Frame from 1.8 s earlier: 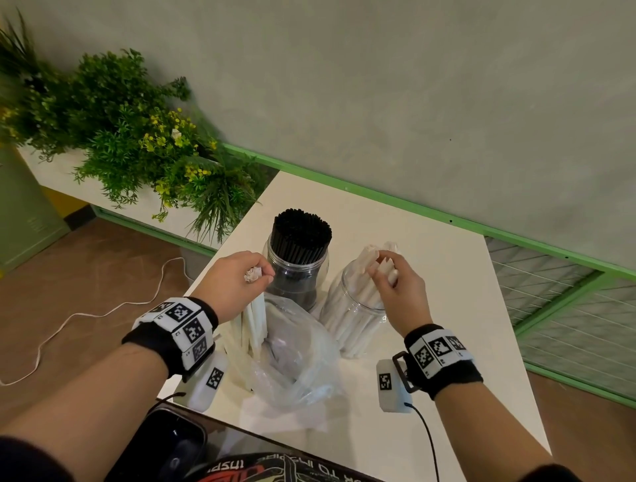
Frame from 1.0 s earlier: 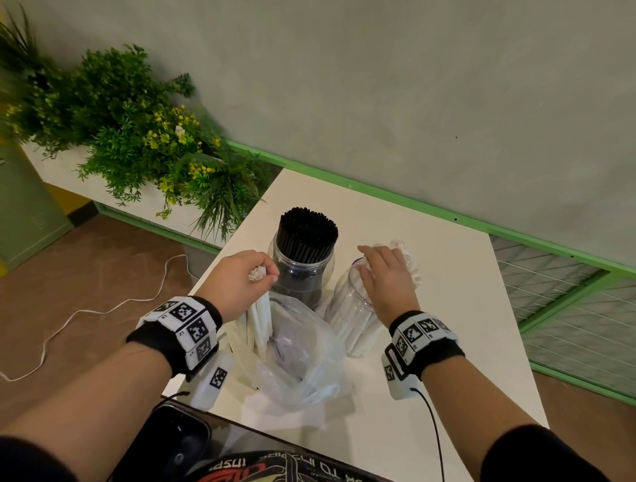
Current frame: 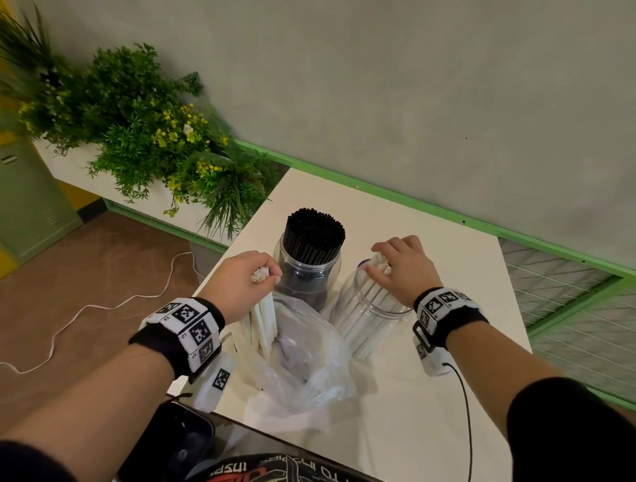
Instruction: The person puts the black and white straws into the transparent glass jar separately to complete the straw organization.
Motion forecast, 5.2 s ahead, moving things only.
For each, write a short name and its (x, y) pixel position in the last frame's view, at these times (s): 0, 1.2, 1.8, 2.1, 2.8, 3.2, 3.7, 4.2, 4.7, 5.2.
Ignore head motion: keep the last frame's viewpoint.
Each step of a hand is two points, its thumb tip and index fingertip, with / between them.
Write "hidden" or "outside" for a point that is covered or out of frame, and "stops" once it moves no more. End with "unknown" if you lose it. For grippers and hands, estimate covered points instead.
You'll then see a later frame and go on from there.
bundle of white wrapped straws: (262, 313) (263, 314) (262, 314) (262, 314) (263, 317) (262, 313) (262, 312) (249, 317) (258, 314) (261, 307)
small handful of white wrapped straws: hidden hidden hidden hidden hidden hidden hidden (271, 319) (276, 314) (314, 293)
left hand: (276, 276)/(279, 279) (275, 277)/(280, 279) (275, 278)/(278, 281) (274, 278)/(278, 281) (275, 281)/(279, 284) (273, 279)/(276, 281) (287, 276)/(277, 278) (268, 293)/(261, 269) (272, 274)/(266, 277) (278, 266)/(273, 280)
right hand: (364, 266)/(372, 250) (367, 263)/(356, 255) (374, 246)/(370, 245) (375, 248)/(363, 245) (367, 267)/(368, 253) (365, 255)/(374, 249) (304, 284)/(314, 257) (252, 318)/(252, 305) (259, 305)/(263, 297) (304, 274)/(300, 276)

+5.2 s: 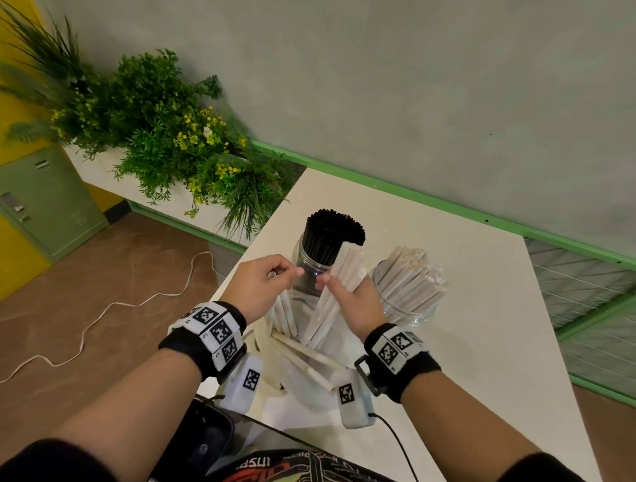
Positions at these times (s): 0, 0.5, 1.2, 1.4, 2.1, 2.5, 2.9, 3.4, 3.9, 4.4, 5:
bundle of white wrapped straws: (282, 309) (289, 309) (289, 310) (289, 312) (287, 304) (283, 292) (284, 315) (284, 320) stops
small handful of white wrapped straws: (334, 295) (426, 251) (401, 294) (401, 294) (401, 294) (401, 294) (401, 294) (401, 294) hidden hidden hidden
small handful of white wrapped straws: (303, 355) (303, 355) (303, 355) (313, 366) (301, 303) (287, 293) (301, 313) (323, 310) (478, 238) (427, 278) (404, 301)
left hand: (299, 268)/(294, 282) (306, 262)/(299, 280) (306, 263)/(300, 281) (307, 263)/(301, 281) (304, 256)/(295, 276) (295, 249)/(287, 261) (298, 293)/(297, 266) (290, 280)/(306, 270) (299, 281)/(308, 283) stops
right hand: (324, 277)/(320, 278) (427, 224)/(418, 227) (419, 283)/(423, 273) (335, 397)/(343, 360) (281, 314)/(295, 281) (251, 304)/(269, 284) (275, 309)/(281, 280) (313, 283)/(311, 281) (490, 197)/(494, 195) (430, 249)/(446, 248) (439, 263)/(477, 241)

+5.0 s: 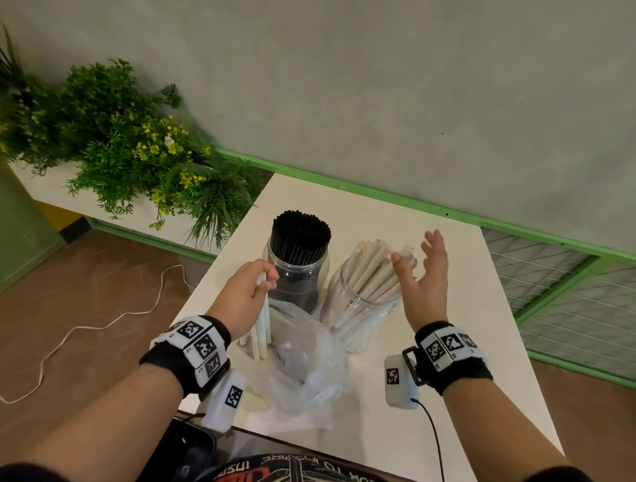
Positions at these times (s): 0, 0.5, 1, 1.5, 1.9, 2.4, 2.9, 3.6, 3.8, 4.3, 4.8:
small handful of white wrapped straws: (370, 291) (369, 285) (359, 290) (359, 290) (357, 290) (357, 290) (359, 288) (358, 276) stops
right hand: (398, 252)/(432, 230) (368, 268)/(400, 248) (378, 266)/(404, 234) (355, 266)/(363, 232) (354, 249)/(362, 235) (353, 260)/(357, 245) (354, 248)/(358, 240) (363, 274)/(368, 231) (351, 260)/(356, 236) (352, 264)/(354, 231) (311, 286)/(310, 267)

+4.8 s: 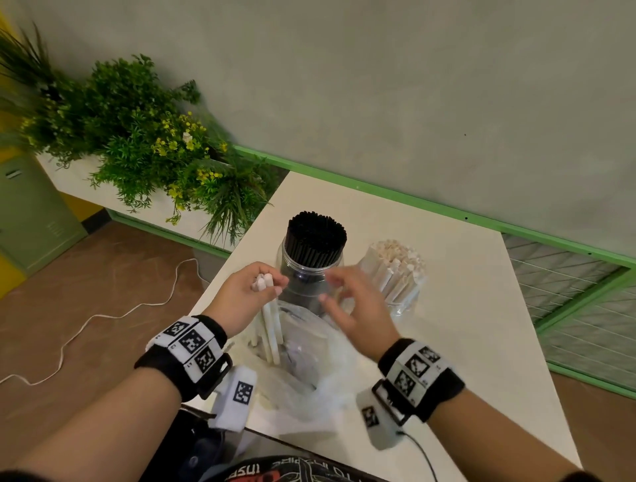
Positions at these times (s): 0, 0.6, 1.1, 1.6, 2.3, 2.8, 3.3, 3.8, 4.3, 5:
bundle of white wrapped straws: (269, 319) (281, 320) (316, 310) (449, 237) (385, 283) (385, 277) (383, 283) (382, 282) (382, 282) (389, 279)
left hand: (278, 288)/(281, 278) (267, 306)/(270, 276) (282, 296)/(289, 279) (352, 304)/(362, 272) (355, 302)/(365, 271) (400, 260)/(376, 245) (373, 259)/(376, 235) (375, 264)/(382, 258) (371, 278)/(362, 241) (390, 247)/(373, 234)
right hand: (325, 291)/(325, 271) (267, 319)/(266, 305) (299, 290)/(298, 287) (448, 210)/(450, 211) (401, 279)/(434, 247) (378, 290)/(406, 254) (379, 279)/(426, 243) (398, 284)/(398, 252) (396, 273)/(429, 238) (382, 277)/(425, 244)

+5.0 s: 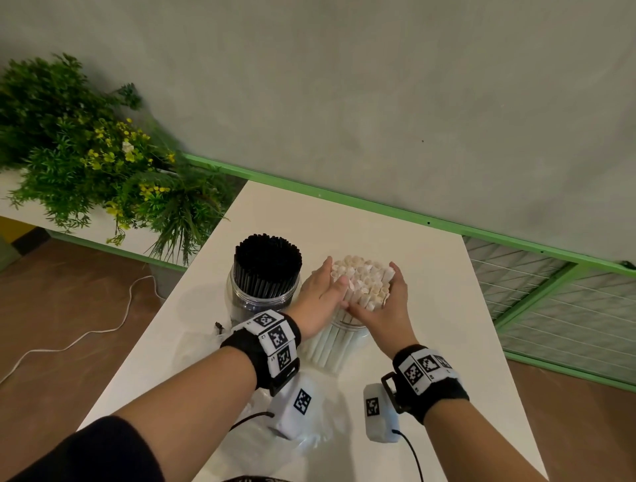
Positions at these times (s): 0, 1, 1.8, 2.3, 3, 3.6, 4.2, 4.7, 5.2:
clear plastic bag: (277, 425) (277, 425) (277, 425) (248, 418) (236, 397) (270, 417) (335, 465) (407, 446) (431, 419)
left hand: (347, 273)/(330, 256) (314, 332)/(322, 292) (297, 325)/(316, 305) (204, 359)/(202, 361) (180, 333)/(158, 345) (186, 317)/(186, 314) (325, 335)/(300, 342) (285, 341)/(288, 351) (249, 277)/(273, 294)
right hand: (341, 304)/(385, 263) (361, 296)/(354, 270) (362, 300)/(365, 271) (306, 422)/(330, 401) (365, 390)/(349, 393) (393, 391)/(401, 421) (308, 403)/(324, 316) (440, 290)/(450, 305) (591, 290)/(536, 276)

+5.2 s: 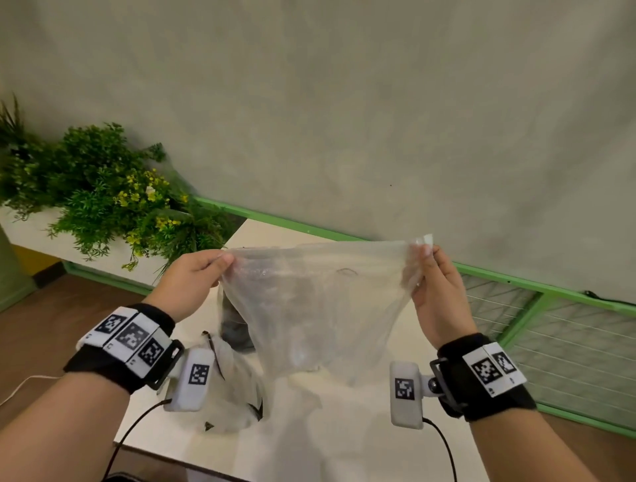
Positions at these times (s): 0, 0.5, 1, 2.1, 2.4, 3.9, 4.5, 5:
clear plastic bag: (320, 308) (312, 297) (303, 278) (298, 299) (297, 301) (306, 323) (306, 325) (308, 282)
left hand: (230, 255)/(245, 268) (210, 231)/(233, 234) (192, 210)/(222, 212) (226, 320)/(220, 338) (226, 326)/(217, 323) (279, 280)/(303, 281) (297, 274)/(326, 291) (318, 299)/(297, 265)
right hand: (427, 247)/(411, 248) (396, 260)/(402, 246) (393, 299)/(377, 307) (361, 346)/(372, 367) (359, 341)/(366, 337) (337, 309)/(339, 280) (284, 356)/(323, 285) (304, 308)/(316, 279)

